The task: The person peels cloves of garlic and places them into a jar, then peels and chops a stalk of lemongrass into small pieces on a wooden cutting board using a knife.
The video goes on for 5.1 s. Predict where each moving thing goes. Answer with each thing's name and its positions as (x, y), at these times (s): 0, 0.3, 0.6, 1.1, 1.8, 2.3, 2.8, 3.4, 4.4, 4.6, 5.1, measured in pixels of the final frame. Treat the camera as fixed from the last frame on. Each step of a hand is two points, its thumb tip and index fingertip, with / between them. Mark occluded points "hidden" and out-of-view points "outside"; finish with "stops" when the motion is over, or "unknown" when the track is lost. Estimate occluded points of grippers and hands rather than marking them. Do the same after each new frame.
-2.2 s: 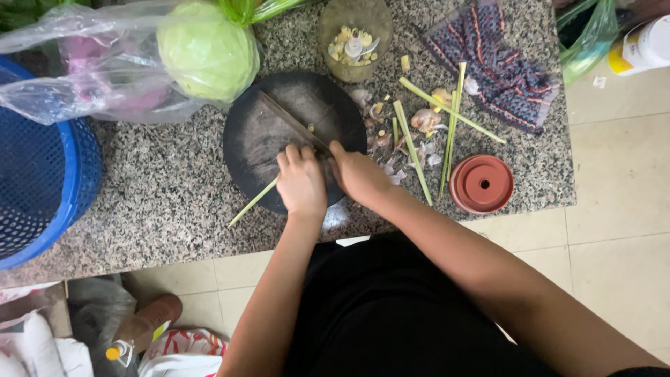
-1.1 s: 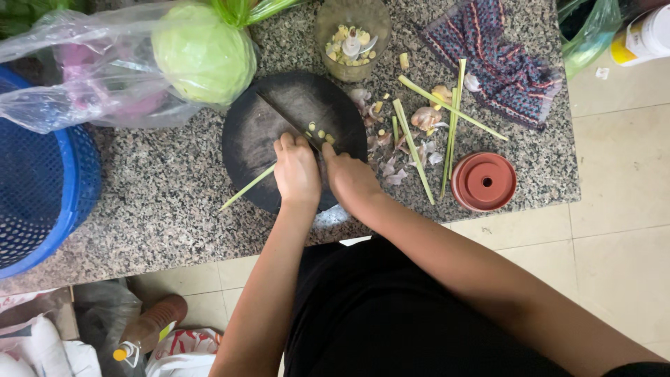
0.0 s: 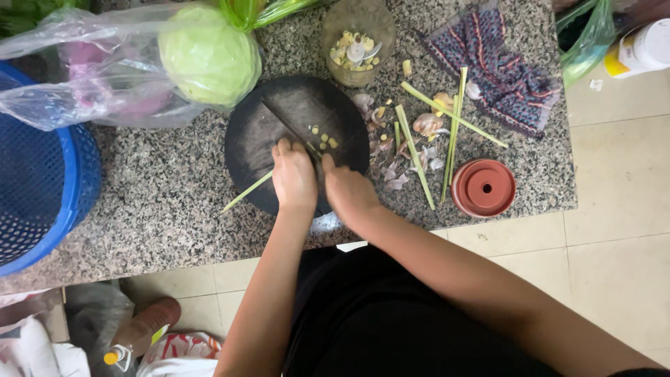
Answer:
left hand: (308, 159)/(300, 153) (304, 159)/(299, 152) (304, 159)/(302, 155) (300, 154)/(301, 154) (307, 154)/(306, 151) (304, 156)/(303, 153) (303, 159)/(302, 153) (299, 162)/(298, 150) (287, 154)/(292, 144) (295, 157)/(298, 147) (298, 153)/(298, 149)
right hand: (333, 174)/(332, 165) (334, 177)/(332, 164) (333, 169)/(328, 150) (341, 170)/(338, 152) (335, 165)/(332, 149) (333, 166)/(332, 157) (333, 172)/(334, 165) (329, 168)/(326, 159) (342, 169)/(337, 148) (341, 174)/(336, 151) (343, 175)/(339, 162)

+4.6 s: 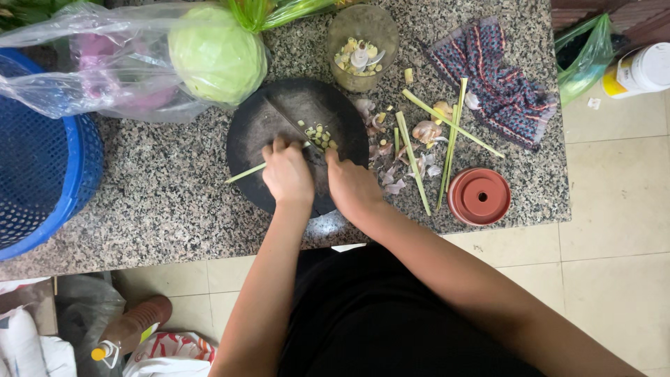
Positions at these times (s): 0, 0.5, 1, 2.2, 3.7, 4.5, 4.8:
right hand: (339, 175)/(336, 152) (341, 176)/(339, 164) (336, 174)/(334, 159) (327, 170)/(326, 163) (342, 183)/(338, 169) (333, 178)/(330, 170) (330, 176)/(328, 163)

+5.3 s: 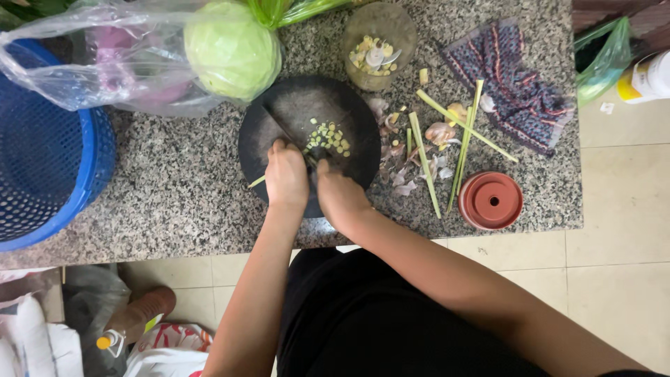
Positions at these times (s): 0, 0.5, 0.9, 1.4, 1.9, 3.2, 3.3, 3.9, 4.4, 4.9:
large kitchen knife with wooden handle: (307, 156) (301, 152) (320, 148) (315, 156) (311, 152) (305, 153) (307, 155) (299, 164) stops
lemongrass stalk: (264, 178) (265, 180) (268, 182) hidden hidden hidden (298, 158) hidden hidden (296, 165)
left hand: (293, 163)/(294, 156) (294, 165)/(295, 157) (299, 158)/(305, 149) (293, 162)/(296, 157) (293, 162)/(297, 156) (293, 168)/(298, 158) (288, 175)/(292, 160) (288, 174)/(291, 169) (280, 173)/(283, 172) (286, 172)/(287, 171)
right hand: (323, 179)/(326, 172) (318, 174)/(320, 168) (335, 172)/(341, 162) (342, 184)/(339, 171) (338, 175)/(333, 161) (327, 172)/(327, 162) (331, 174)/(331, 166) (323, 185)/(325, 177) (321, 186)/(325, 182) (314, 184)/(319, 179)

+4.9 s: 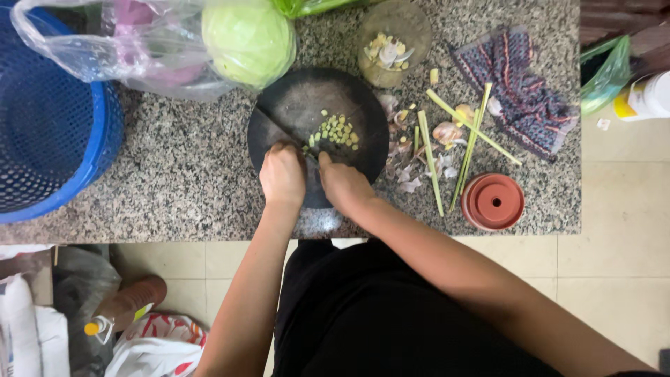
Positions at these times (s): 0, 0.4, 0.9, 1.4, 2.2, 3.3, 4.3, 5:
large kitchen knife with wooden handle: (307, 151) (331, 154) (327, 151) (349, 164) (377, 164) (450, 95) (498, 109) (545, 130)
pile of chopped lemongrass slices: (335, 132) (335, 132) (335, 132) (337, 134) (340, 129) hidden (397, 49) (404, 61)
clear plastic chopper jar: (393, 44) (393, 44) (393, 44) (393, 44) (393, 44) (393, 44) (393, 44) (402, 60)
left hand: (295, 155)/(295, 155) (308, 153)/(296, 144) (379, 159)/(377, 142) (355, 172)/(356, 134) (350, 123)/(329, 104) (407, 2)/outside (377, 56)/(371, 48) (376, 69)/(383, 46)
right hand: (322, 169)/(327, 165) (345, 173)/(353, 170) (357, 190)/(363, 172) (365, 195)/(375, 186) (381, 176)/(384, 181) (444, 113)/(448, 111) (488, 124)/(490, 127) (535, 141)/(540, 141)

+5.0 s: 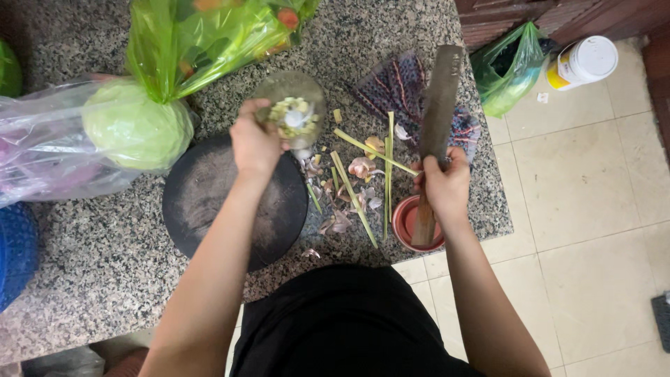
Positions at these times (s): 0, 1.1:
large kitchen knife with wooden handle: (433, 143) (430, 160)
pile of chopped lemongrass slices: (292, 111) (313, 121)
clear plastic chopper jar: (290, 110) (317, 121)
left hand: (267, 126)/(267, 103) (375, 168)/(369, 153)
right hand: (427, 156)/(433, 154) (420, 174)/(419, 176)

